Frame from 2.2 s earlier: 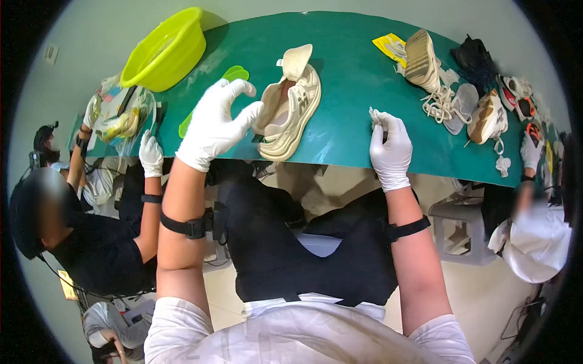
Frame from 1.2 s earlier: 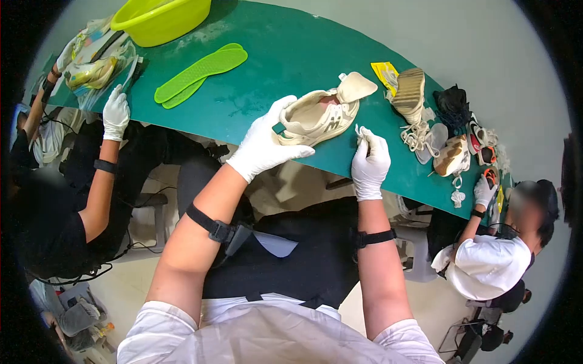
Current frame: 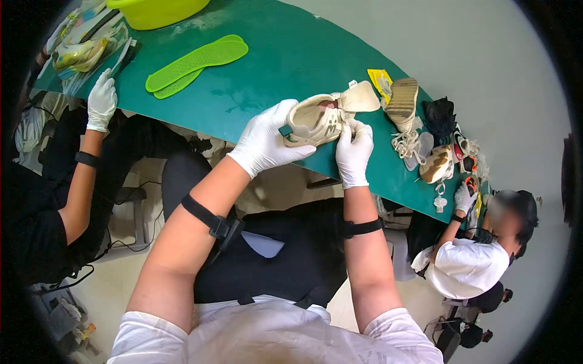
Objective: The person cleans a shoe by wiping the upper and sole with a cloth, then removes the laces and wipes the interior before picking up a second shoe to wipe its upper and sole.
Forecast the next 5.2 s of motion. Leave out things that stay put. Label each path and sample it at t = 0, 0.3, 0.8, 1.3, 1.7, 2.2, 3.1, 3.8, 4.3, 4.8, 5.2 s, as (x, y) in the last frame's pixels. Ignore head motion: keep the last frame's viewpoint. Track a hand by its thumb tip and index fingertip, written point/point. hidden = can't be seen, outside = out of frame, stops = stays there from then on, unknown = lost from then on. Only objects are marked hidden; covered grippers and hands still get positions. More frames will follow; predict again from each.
cream sneaker: (326, 119) (325, 119) (321, 116) (321, 116) (317, 115) (317, 112) (317, 111) (318, 115) (320, 119) (318, 119) (314, 116)
small white wiping cloth: (348, 120) (346, 127) (357, 114) (318, 138) (356, 113) (312, 131) (322, 132) (356, 108) (335, 124) (353, 139) (329, 110)
left hand: (310, 150)/(301, 105) (308, 154)/(299, 103) (308, 141)/(296, 104) (309, 141)/(294, 104) (307, 135)/(293, 102) (310, 128)/(291, 99) (308, 129)/(292, 101) (307, 129)/(294, 103) (309, 131)/(293, 102) (303, 124)/(294, 103) (306, 125)/(295, 103)
right hand: (345, 125)/(346, 122) (341, 130)/(341, 127) (355, 120)/(354, 117) (316, 146)/(316, 138) (354, 117)/(353, 113) (311, 140)/(311, 137) (322, 141)/(325, 123) (354, 112)/(355, 110) (332, 129)/(334, 127) (354, 137)/(354, 137) (331, 113)/(330, 108)

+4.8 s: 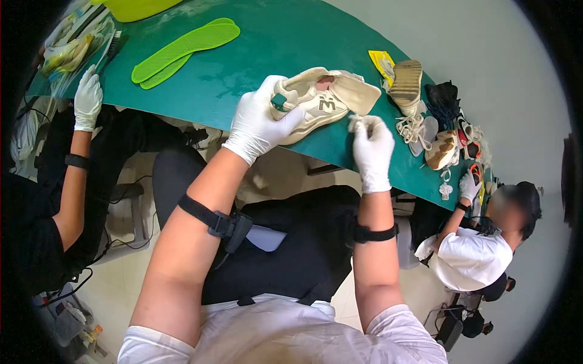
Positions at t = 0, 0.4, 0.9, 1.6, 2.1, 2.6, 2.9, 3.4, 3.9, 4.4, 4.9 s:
small white wiping cloth: (355, 123) (329, 92) (316, 82) (334, 91) (322, 95) (312, 83) (325, 83) (352, 99) (345, 117) (337, 112) (375, 104)
left hand: (301, 108)/(290, 85) (304, 108)/(292, 85) (307, 118)/(296, 86) (310, 121)/(296, 86) (312, 121)/(296, 85) (313, 120)/(296, 84) (309, 120)/(297, 83) (304, 110)/(297, 85) stops
right hand: (357, 121)/(356, 121) (331, 95)/(330, 90) (319, 86)/(319, 83) (341, 95)/(336, 90) (328, 94)/(327, 87) (313, 92)/(314, 87) (334, 80)/(331, 79) (350, 102)/(350, 100) (352, 115)/(350, 114) (337, 116)/(337, 114) (375, 106)/(371, 100)

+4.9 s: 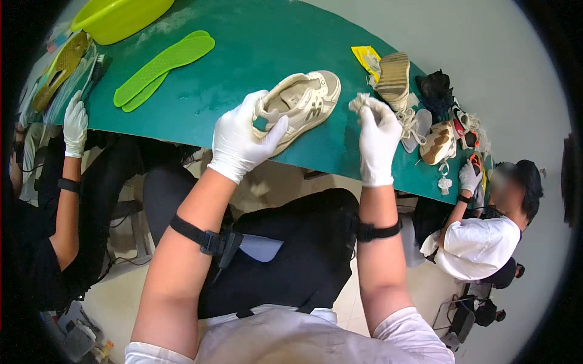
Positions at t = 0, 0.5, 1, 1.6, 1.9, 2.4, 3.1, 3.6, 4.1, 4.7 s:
cream sneaker: (299, 107) (297, 104) (297, 107) (299, 108) (299, 106) (296, 107) (295, 106) (292, 114) (284, 97) (304, 98)
small white wiping cloth: (359, 103) (302, 119) (357, 104) (330, 102) (298, 121) (348, 101) (264, 170) (348, 106) (347, 133) (335, 138)
left hand: (281, 117)/(268, 95) (282, 115)/(269, 94) (280, 117)/(268, 96) (279, 115)/(269, 95) (278, 116)/(268, 96) (274, 112)/(265, 95) (274, 110)/(264, 94) (263, 118)/(264, 98) (243, 76)/(244, 78) (356, 184)/(362, 157)
right hand: (359, 105)/(355, 98) (305, 124)/(303, 119) (359, 105)/(354, 101) (327, 109)/(328, 107) (301, 126)/(300, 121) (350, 100)/(347, 96) (279, 162)/(278, 160) (349, 108)/(346, 108) (349, 129)/(348, 125) (343, 135)/(342, 130)

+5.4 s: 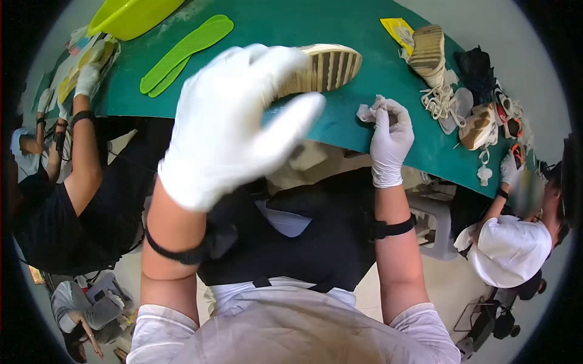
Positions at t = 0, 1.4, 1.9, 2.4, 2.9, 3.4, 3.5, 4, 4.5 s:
small white wiping cloth: (369, 110) (346, 51) (353, 82) (335, 91) (337, 54) (346, 74) (341, 54) (339, 87) (325, 89)
left hand: (306, 105)/(292, 61) (297, 83)/(305, 48) (297, 83)/(302, 51) stops
right hand: (379, 108)/(378, 100) (351, 53)/(352, 50) (356, 79)/(354, 78) (336, 91)/(338, 88) (341, 61)/(338, 57) (342, 73)/(344, 75) (339, 59)/(340, 59) (336, 93)/(336, 95) (322, 92)/(319, 89)

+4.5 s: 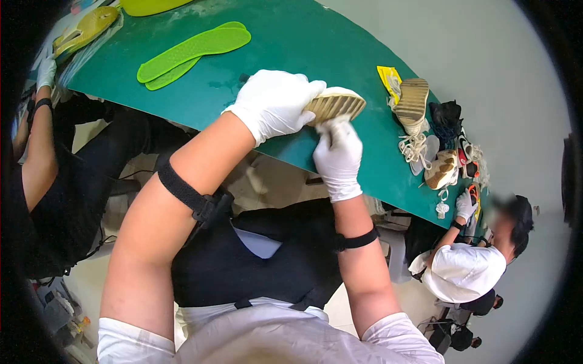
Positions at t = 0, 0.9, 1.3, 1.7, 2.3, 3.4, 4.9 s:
cream sneaker: (312, 103) (310, 104) (303, 104) (300, 104) (297, 104) (303, 102) (306, 101)
small white wiping cloth: (330, 126) (335, 126) (338, 121) (336, 106) (333, 98) (330, 115) (324, 106)
left hand: (308, 113)/(319, 86) (315, 114)/(309, 85) (283, 112)/(279, 77) (282, 113)/(278, 81) (283, 113)/(280, 81) (281, 113)/(281, 81) (283, 117)/(283, 82)
right hand: (325, 127)/(324, 125) (327, 127)/(330, 129) (338, 126)/(338, 123) (329, 112)/(328, 108) (334, 100)/(335, 99) (331, 117)/(330, 115) (322, 115)/(320, 110)

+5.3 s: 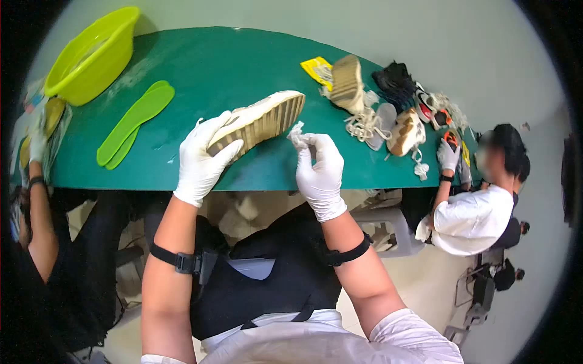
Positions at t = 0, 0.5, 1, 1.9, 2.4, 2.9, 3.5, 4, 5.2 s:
cream sneaker: (256, 123) (274, 134) stops
small white wiping cloth: (297, 135) (315, 152) (314, 148) (291, 129) (295, 127) (292, 134) (298, 134) (283, 120) (283, 153)
left hand: (236, 144)/(229, 115) (255, 151)/(244, 125) (255, 151)/(240, 121) (257, 151)/(245, 123) stops
right hand: (298, 145)/(299, 142) (316, 157)/(316, 155) (319, 154)/(318, 149) (295, 133)/(295, 130) (295, 132)/(295, 131) (293, 143)/(293, 138) (290, 142)/(290, 141) (285, 135)/(284, 130) (281, 159)/(284, 155)

